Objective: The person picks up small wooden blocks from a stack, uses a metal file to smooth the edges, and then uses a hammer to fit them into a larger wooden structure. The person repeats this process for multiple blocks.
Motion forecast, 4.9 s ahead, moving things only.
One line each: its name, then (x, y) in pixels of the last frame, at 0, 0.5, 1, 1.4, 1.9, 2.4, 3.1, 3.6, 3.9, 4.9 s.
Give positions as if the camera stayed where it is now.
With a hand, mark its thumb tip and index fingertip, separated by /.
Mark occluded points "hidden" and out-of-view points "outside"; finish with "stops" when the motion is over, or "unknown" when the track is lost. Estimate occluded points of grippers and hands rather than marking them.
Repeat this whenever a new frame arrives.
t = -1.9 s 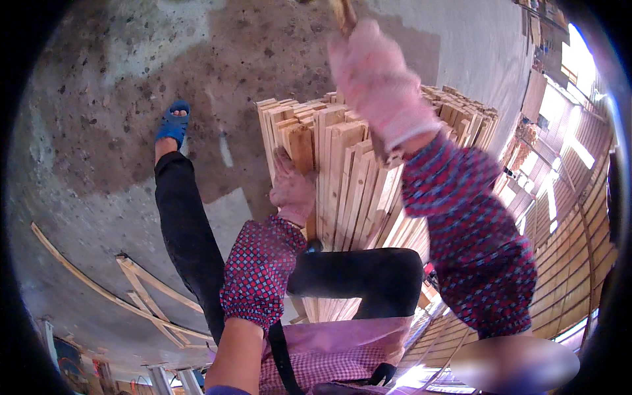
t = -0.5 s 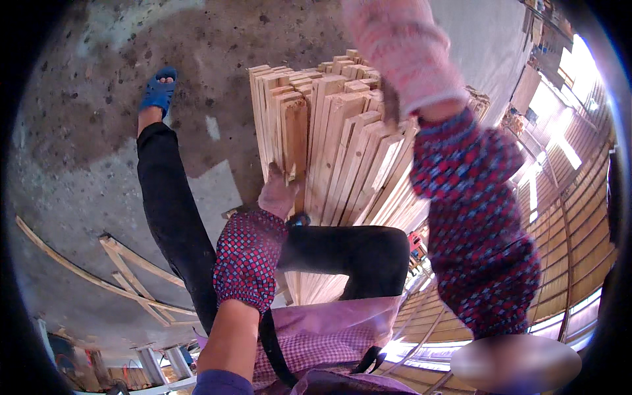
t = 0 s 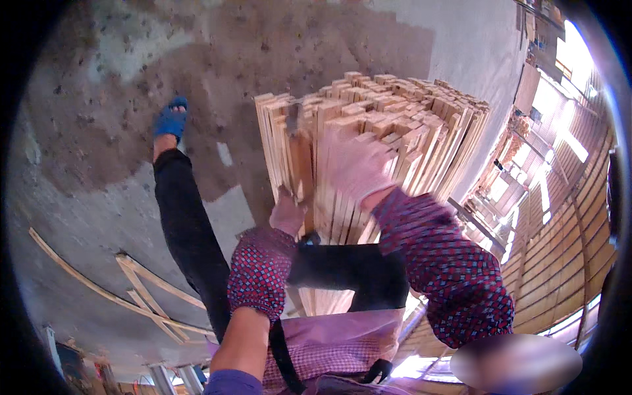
hammer with wooden handle: (311, 138) (288, 154) (242, 140) outside hidden hidden hidden hidden hidden hidden
left hand: (304, 201)/(281, 185) (240, 182)/(219, 160) (113, 261)/(109, 248) unknown
right hand: (340, 140)/(342, 130) (295, 187)/(307, 181) (264, 184)/(285, 164) (286, 45)/(324, 56) unknown

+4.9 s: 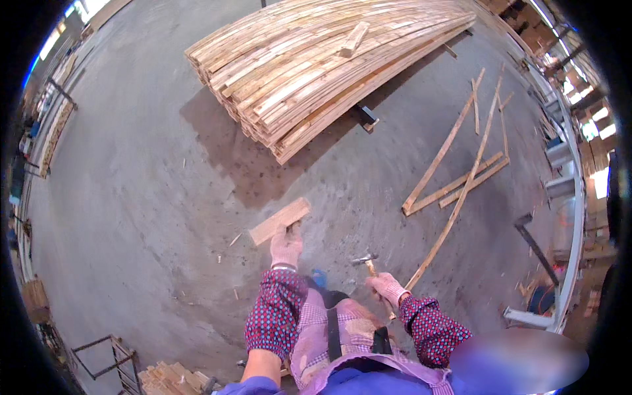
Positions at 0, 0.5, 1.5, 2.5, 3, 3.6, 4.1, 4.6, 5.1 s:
hammer with wooden handle: (372, 272) (392, 203) (363, 162) (343, 129) (323, 119) (323, 114) (320, 114) (315, 119) (319, 120)
pale wooden block: (279, 221) (294, 158) (297, 146) (290, 151) (296, 138) (291, 149) (290, 147) (296, 147) (294, 188)
orange-brown wooden block: hidden hidden hidden hidden hidden hidden hidden (305, 153) (306, 194)
left hand: (280, 224)/(280, 218) (295, 158)/(296, 160) (302, 145)/(301, 148) (292, 151)/(281, 158) (302, 146)/(292, 148) (291, 147)/(291, 154) (290, 145)/(285, 153) (301, 146)/(286, 153) (295, 185)/(295, 192)
right hand: (368, 281)/(373, 289) (391, 209)/(397, 216) (364, 165)/(370, 168) (343, 133)/(351, 136) (322, 123)/(327, 127) (323, 119)/(327, 121) (322, 118)/(327, 119) (321, 123)/(328, 122) (325, 119)/(334, 117)

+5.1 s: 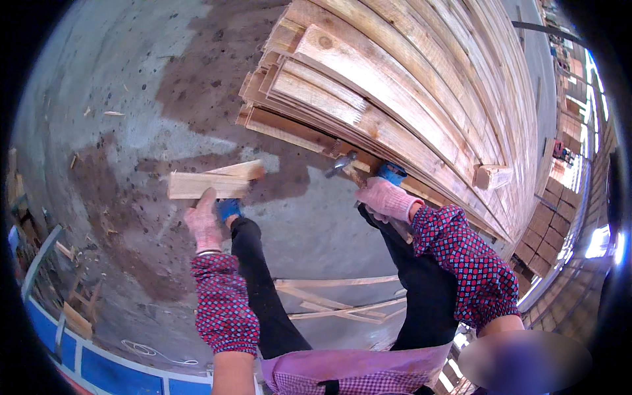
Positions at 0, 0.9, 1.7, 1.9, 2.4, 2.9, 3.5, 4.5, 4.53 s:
hammer with wooden handle: (354, 176) (351, 192) (345, 188) (344, 188) (277, 130) (199, 106) (276, 108) (334, 95) (336, 94)
pale wooden block: (208, 187) (294, 137) (292, 137) (294, 137) (299, 135) (315, 134) (328, 123) (297, 137) (297, 137)
orange-brown wooden block: (229, 173) (217, 181) (217, 181) (217, 181) (217, 181) (217, 181) (217, 181) (266, 167) (270, 166)
left hand: (211, 190)/(205, 187) (301, 138)/(295, 139) (300, 141)/(293, 142) (304, 141)/(302, 149) (317, 146)/(308, 154) (341, 155)/(342, 160) (350, 143)/(347, 149) (294, 176)/(291, 168) (297, 173)/(292, 166)
right hand: (358, 192)/(367, 204) (360, 209)/(367, 210) (354, 204)/(364, 205) (355, 206)/(363, 205) (297, 152)/(314, 139) (236, 115)/(237, 104) (301, 118)/(310, 105) (342, 152)/(352, 153) (343, 152)/(354, 154)

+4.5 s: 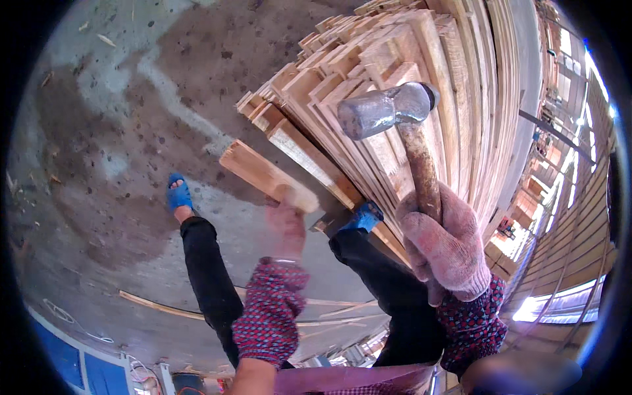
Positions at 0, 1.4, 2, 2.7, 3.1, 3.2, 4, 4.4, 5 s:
hammer with wooden handle: (417, 153) (434, 173) (439, 170) (453, 173) (430, 166) (427, 163) (443, 166) stops
pale wooden block: (301, 153) (301, 153) (301, 153) (301, 153) (301, 153) (301, 153) (329, 133) (354, 153) (485, 168)
orange-brown wooden block: (269, 177) (297, 164) (300, 163) (300, 165) (295, 169) (286, 175) (287, 177) (280, 185) (252, 201)
left hand: (288, 190)/(280, 179) (312, 178)/(297, 167) (308, 177)/(297, 168) (306, 180)/(292, 169) (300, 184)/(290, 174) (297, 186)/(286, 178) (295, 193)/(287, 184) (296, 204)/(290, 197) (269, 215)/(260, 208)
right hand: (408, 217)/(404, 216) (425, 231)/(416, 226) (428, 230)/(422, 224) (441, 227)/(433, 226) (422, 197)/(416, 200) (419, 191)/(415, 193) (325, 132)/(329, 115) (343, 177)/(348, 159) (493, 169)/(505, 149)

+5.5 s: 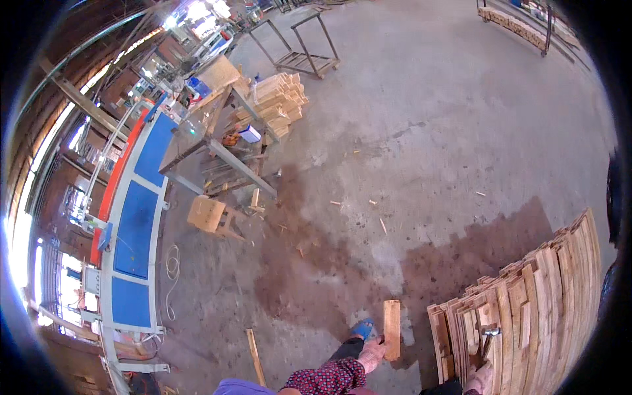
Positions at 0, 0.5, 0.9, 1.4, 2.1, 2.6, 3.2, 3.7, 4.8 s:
hammer with wooden handle: (488, 346) (491, 345) (497, 357) (417, 347) (415, 346) (437, 375) (443, 393) (454, 391) (452, 310)
orange-brown wooden block: (392, 329) (396, 332) (389, 324) (397, 328) (388, 321) (420, 328) (429, 332) (429, 332) (432, 328)
left hand: (389, 343)/(390, 339) (392, 347)/(393, 345) (396, 345)/(397, 339) (401, 354)/(407, 347) (379, 331)/(381, 326) (418, 333)/(417, 327) (430, 337)/(428, 331) (430, 335)/(428, 332) (432, 339)/(424, 339)
right hand: (479, 363)/(487, 360) (486, 355)/(488, 357) (484, 354)/(484, 351) (411, 353)/(410, 353) (408, 359)/(409, 358) outside outside outside (443, 339)/(443, 343)

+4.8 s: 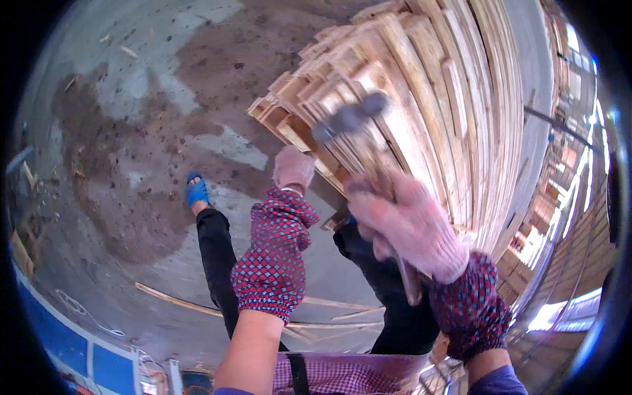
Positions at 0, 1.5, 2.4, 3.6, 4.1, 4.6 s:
hammer with wooden handle: (375, 168) (283, 51) (309, 92) (372, 258) (354, 216) (333, 199)
orange-brown wooden block: (299, 140) (315, 145) (314, 153) stops
left hand: (310, 154)/(297, 158) (334, 172)/(334, 173) (323, 222)/(322, 223) (287, 184)/(273, 174) (297, 149)/(291, 125) (298, 141)/(286, 135)
right hand: (357, 205)/(354, 199) (256, 75)/(256, 72) (279, 95)/(276, 75) (361, 259)/(360, 260) (349, 222)/(344, 216) (329, 208)/(328, 207)

